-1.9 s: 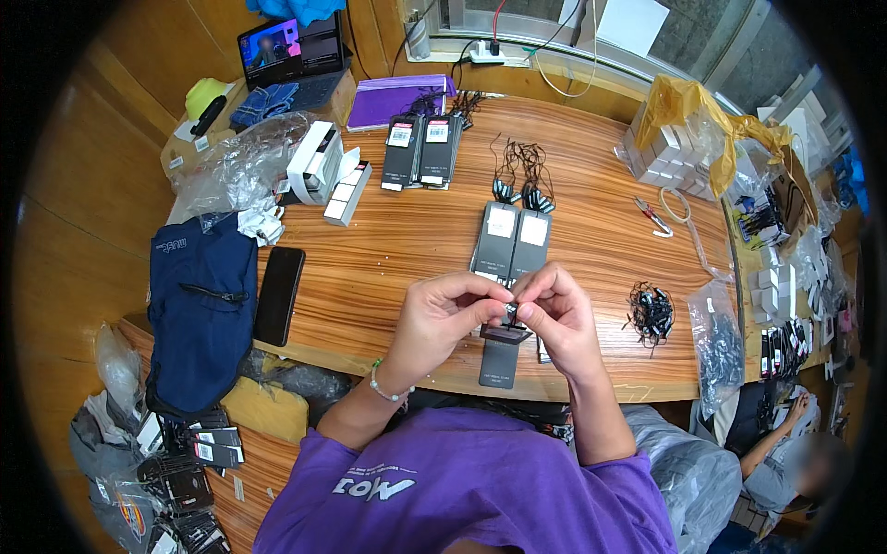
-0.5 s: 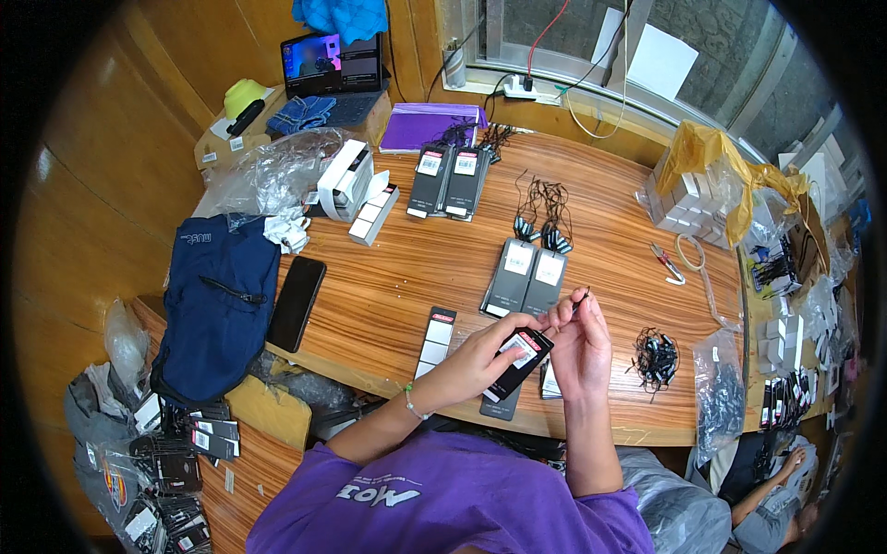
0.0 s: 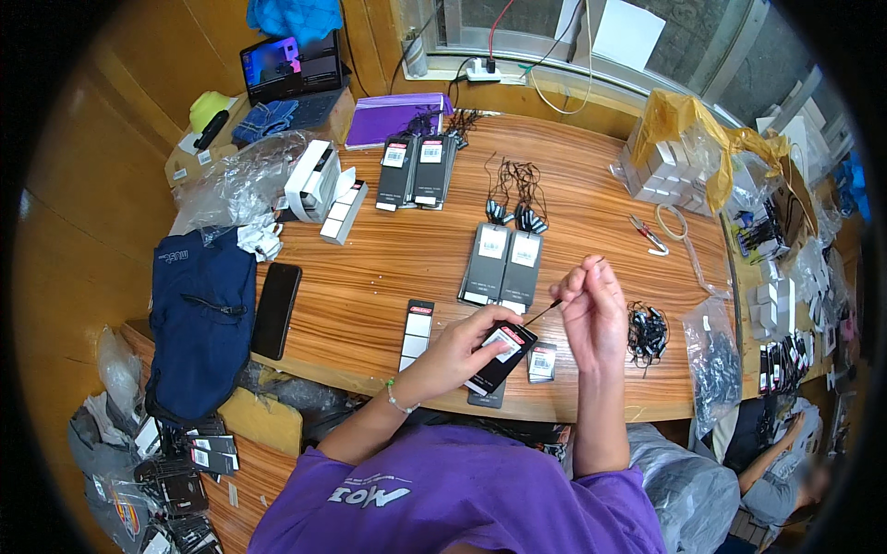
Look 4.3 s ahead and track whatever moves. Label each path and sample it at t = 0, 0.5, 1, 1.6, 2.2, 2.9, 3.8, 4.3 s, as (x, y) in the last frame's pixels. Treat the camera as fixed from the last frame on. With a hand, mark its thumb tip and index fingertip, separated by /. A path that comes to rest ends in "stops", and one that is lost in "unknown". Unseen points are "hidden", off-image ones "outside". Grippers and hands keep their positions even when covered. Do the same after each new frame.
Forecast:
black hang tag bundle with cord: (499, 357) (526, 279) (529, 267) (521, 270) stops
black Dickies hang tag: (486, 396) (486, 396) (486, 396) (486, 396) (491, 369) (513, 380) stops
small barcode tag: (542, 361) (542, 361) (542, 361) (542, 361) (545, 359) (509, 368) (499, 372) (503, 373)
black cord with plastic seal: hidden hidden hidden hidden hidden hidden (660, 344) (714, 326)
left hand: (509, 346)/(517, 321) (523, 264)/(524, 240) (522, 256)/(524, 229) (491, 371)/(495, 323) (485, 381)/(490, 335) (499, 368)/(500, 350) (492, 359)/(499, 347) (496, 362)/(505, 355)
right hand: (598, 266)/(587, 266) (634, 129)/(624, 124) (583, 125)/(573, 123) (549, 159)/(553, 161) (546, 363)/(554, 342) (513, 362)/(525, 341) (662, 350)/(667, 343) (719, 324)/(717, 314)

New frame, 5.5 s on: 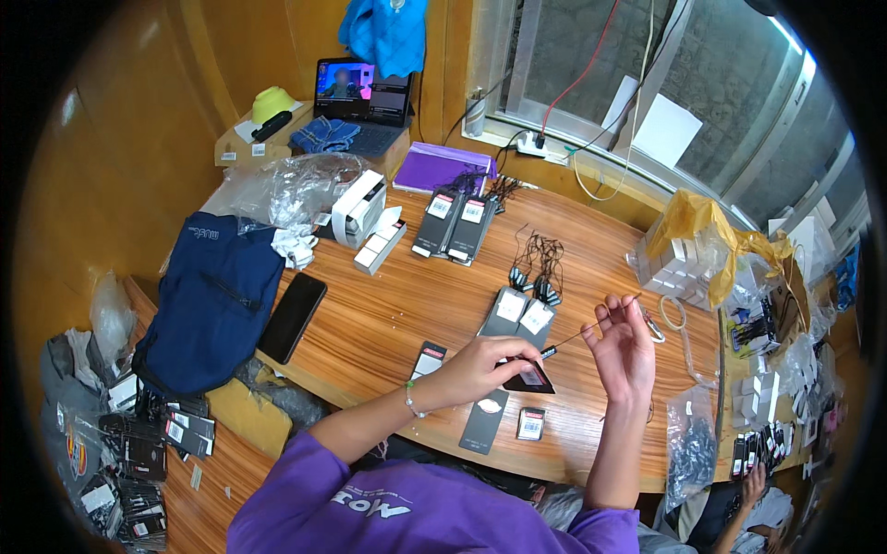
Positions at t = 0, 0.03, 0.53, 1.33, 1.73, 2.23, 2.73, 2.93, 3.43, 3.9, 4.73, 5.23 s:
black Dickies hang tag: (528, 377) (530, 375) (544, 256) (551, 246) (556, 246) (559, 244) (563, 242) (564, 249) (572, 282) (623, 324) (555, 304) (542, 296)
small barcode tag: (531, 374) (532, 372) (547, 245) (555, 240) (558, 242) hidden hidden hidden (575, 275) (629, 320) (559, 302) hidden
black cord with plastic seal: (571, 339) (574, 335) (601, 300) (557, 267) (560, 266) (558, 265) (579, 265) (588, 265) (611, 265) (633, 308) (589, 302) (548, 273)
long white strip tag: (427, 363) (427, 363) (427, 363) (427, 363) (427, 363) (427, 363) (427, 363) (427, 363) (427, 363) (428, 371) (557, 248) (546, 250)
left hand: (529, 368)/(536, 365) (531, 366)/(538, 362) (535, 239)/(542, 217) (544, 244)/(549, 217) (544, 249)/(550, 229) (549, 255)/(556, 239) (552, 255)/(557, 238) (548, 257)/(555, 241) (555, 276)/(571, 257) (427, 364)/(433, 327) (537, 242)/(540, 206) (543, 247)/(546, 224)
right hand: (635, 302)/(627, 302) (638, 296)/(630, 297) (618, 255)/(615, 255) (563, 264)/(568, 269) (567, 263)/(570, 268) (565, 260)/(565, 263) (566, 247)/(574, 244) (560, 258)/(564, 251) (673, 254)/(666, 249) (714, 270)/(703, 258) (588, 251)/(590, 238) (561, 256)/(579, 231)

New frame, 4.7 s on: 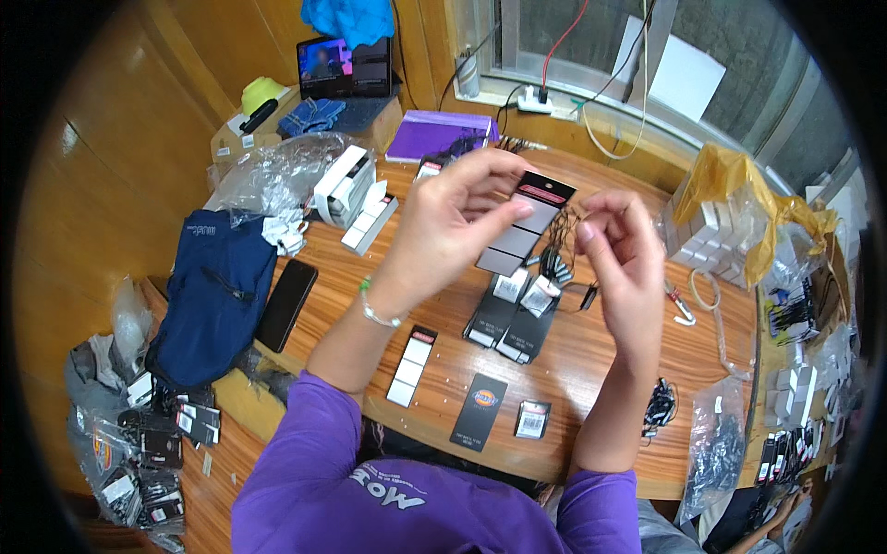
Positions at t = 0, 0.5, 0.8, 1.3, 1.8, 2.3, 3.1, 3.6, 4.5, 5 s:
black Dickies hang tag: (538, 296) (523, 283) (533, 278) (529, 285) (549, 291) (491, 280) (536, 291) (571, 273) (546, 262) (526, 272)
small barcode tag: (538, 295) hidden hidden hidden hidden hidden hidden (572, 259) hidden hidden
black cord with plastic seal: (586, 291) (534, 251) (545, 260) (562, 276) (552, 264) (542, 252) (587, 234) (584, 246) (543, 234) (542, 234)
long white strip tag: (525, 224) (517, 226) (520, 231) (545, 211) (552, 211) (491, 164) (551, 242) (529, 241) (507, 258) hidden
left hand: (516, 215)/(515, 169) (527, 221)/(531, 191) (534, 224)/(538, 201) (533, 229)/(543, 214) (534, 233)/(547, 220) (524, 236)/(540, 224) (521, 242)/(544, 236) (557, 267)/(556, 246) (530, 220)/(526, 215) (529, 227)/(530, 227)
right hand: (584, 223)/(585, 207) (552, 231)/(573, 198) (561, 224)/(586, 195) (563, 223)/(589, 194) (563, 223)/(582, 195) (561, 222)/(556, 215) (673, 200)/(659, 200) (693, 224)/(678, 215) (570, 227)/(583, 211) (558, 238)/(569, 223)

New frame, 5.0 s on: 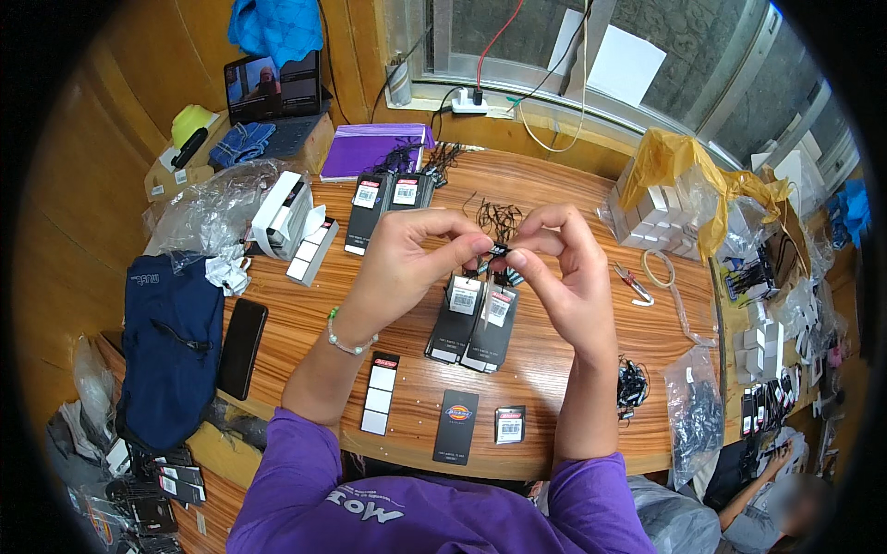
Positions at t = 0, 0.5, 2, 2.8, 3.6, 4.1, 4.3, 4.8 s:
black Dickies hang tag: (488, 294) (498, 304) (458, 320) stops
small barcode tag: hidden (498, 299) (463, 297) stops
black cord with plastic seal: (499, 251) (506, 253) (491, 243) (476, 246) stops
black Dickies hang tag: (456, 427) (456, 427) (456, 427) (456, 427) (451, 429) (472, 440) (464, 428) (457, 406)
small barcode tag: (510, 425) (510, 425) (510, 425) (510, 425) (512, 420) (481, 429) (471, 416) (458, 399)
left hand: (484, 244)/(485, 243) (492, 247)/(498, 250) (455, 290)/(458, 269) (451, 355)/(451, 318) (448, 428)/(446, 393) (463, 426)/(469, 398) (454, 415)/(458, 392) (441, 394)/(446, 377)
right hand: (516, 252)/(525, 235) (515, 245)/(517, 222) (542, 170)/(527, 170) (500, 204)/(502, 189) (514, 427)/(527, 404) (488, 427)/(500, 408) (553, 414)/(560, 400) (645, 409)/(647, 402)

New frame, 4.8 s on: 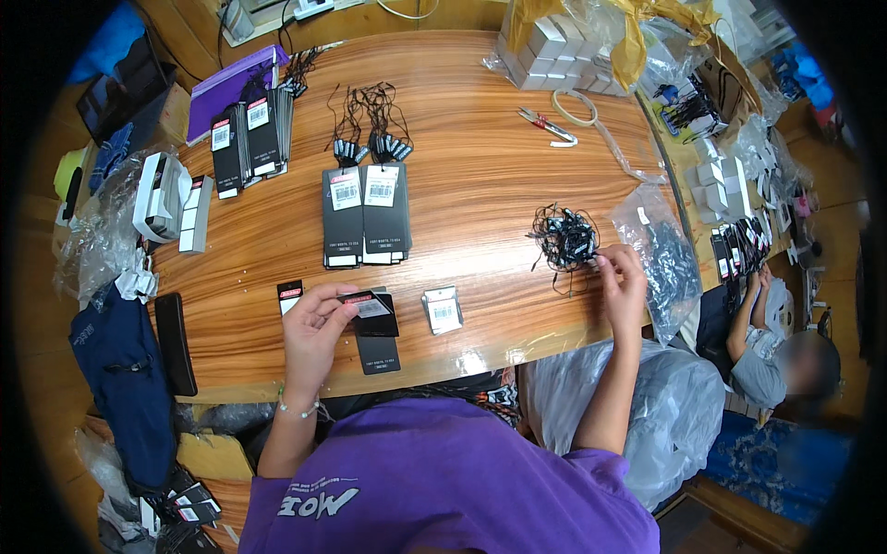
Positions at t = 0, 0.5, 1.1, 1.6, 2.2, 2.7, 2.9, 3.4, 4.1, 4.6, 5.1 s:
black Dickies hang tag: (371, 313) (405, 269) (342, 163) (326, 124) (294, 116) (294, 114) (294, 113) (305, 92) (285, 114) (295, 114) (301, 126)
small barcode tag: (366, 305) (405, 265) (346, 152) (325, 111) (295, 100) (296, 103) (296, 104) hidden hidden hidden (300, 115)
black cord with plastic seal: (590, 262) (555, 173) (390, 77) (361, 95) (321, 123) (321, 125) (321, 125) (321, 127) (317, 138) hidden hidden
left hand: (351, 306)/(350, 285) (393, 252)/(404, 239) (350, 141)/(361, 132) (320, 115)/(325, 89) (293, 110)/(289, 82) (295, 112)/(294, 87) (295, 113)/(294, 86) (304, 116)/(299, 86) (299, 111)/(289, 93) (303, 110)/(298, 90) (302, 112)/(298, 84)
right hand: (599, 261)/(600, 253) (575, 161)/(561, 144) (454, 24)/(458, 14) (493, 10)/outside (328, 100)/(324, 66) (326, 98)/(324, 66) (326, 96)/(325, 66) (325, 94)/(331, 67) (327, 99)/(318, 57) (318, 90)/(339, 43) (315, 99)/(320, 84)

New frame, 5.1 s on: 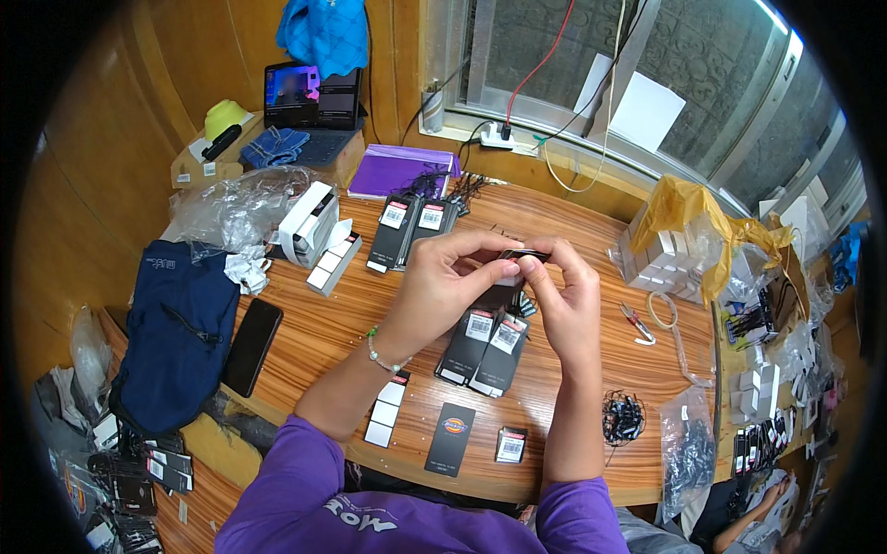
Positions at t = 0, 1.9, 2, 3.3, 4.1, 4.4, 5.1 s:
black Dickies hang tag: (506, 277) (524, 312) (547, 328) (525, 337) (506, 329) (506, 334) (490, 332)
small barcode tag: (510, 270) (524, 299) (551, 323) hidden hidden hidden hidden
black cord with plastic seal: hidden (566, 278) (572, 286) (518, 335) (512, 298) (517, 290) (516, 299)
long white strip tag: (387, 409) (387, 409) (387, 409) (501, 290) (495, 298) (513, 261) (461, 231)
left hand: (511, 267)/(516, 244) (510, 296)/(521, 258) (508, 299)/(518, 255) (484, 264)/(481, 249) (500, 282)/(497, 268) (495, 278)/(500, 264) (494, 295)/(509, 286)
right hand: (521, 261)/(525, 250) (651, 256)/(644, 247) (654, 258)/(647, 249) (529, 280)/(536, 265) (524, 270)/(534, 264) (523, 264)/(522, 247) (523, 272)/(520, 277)

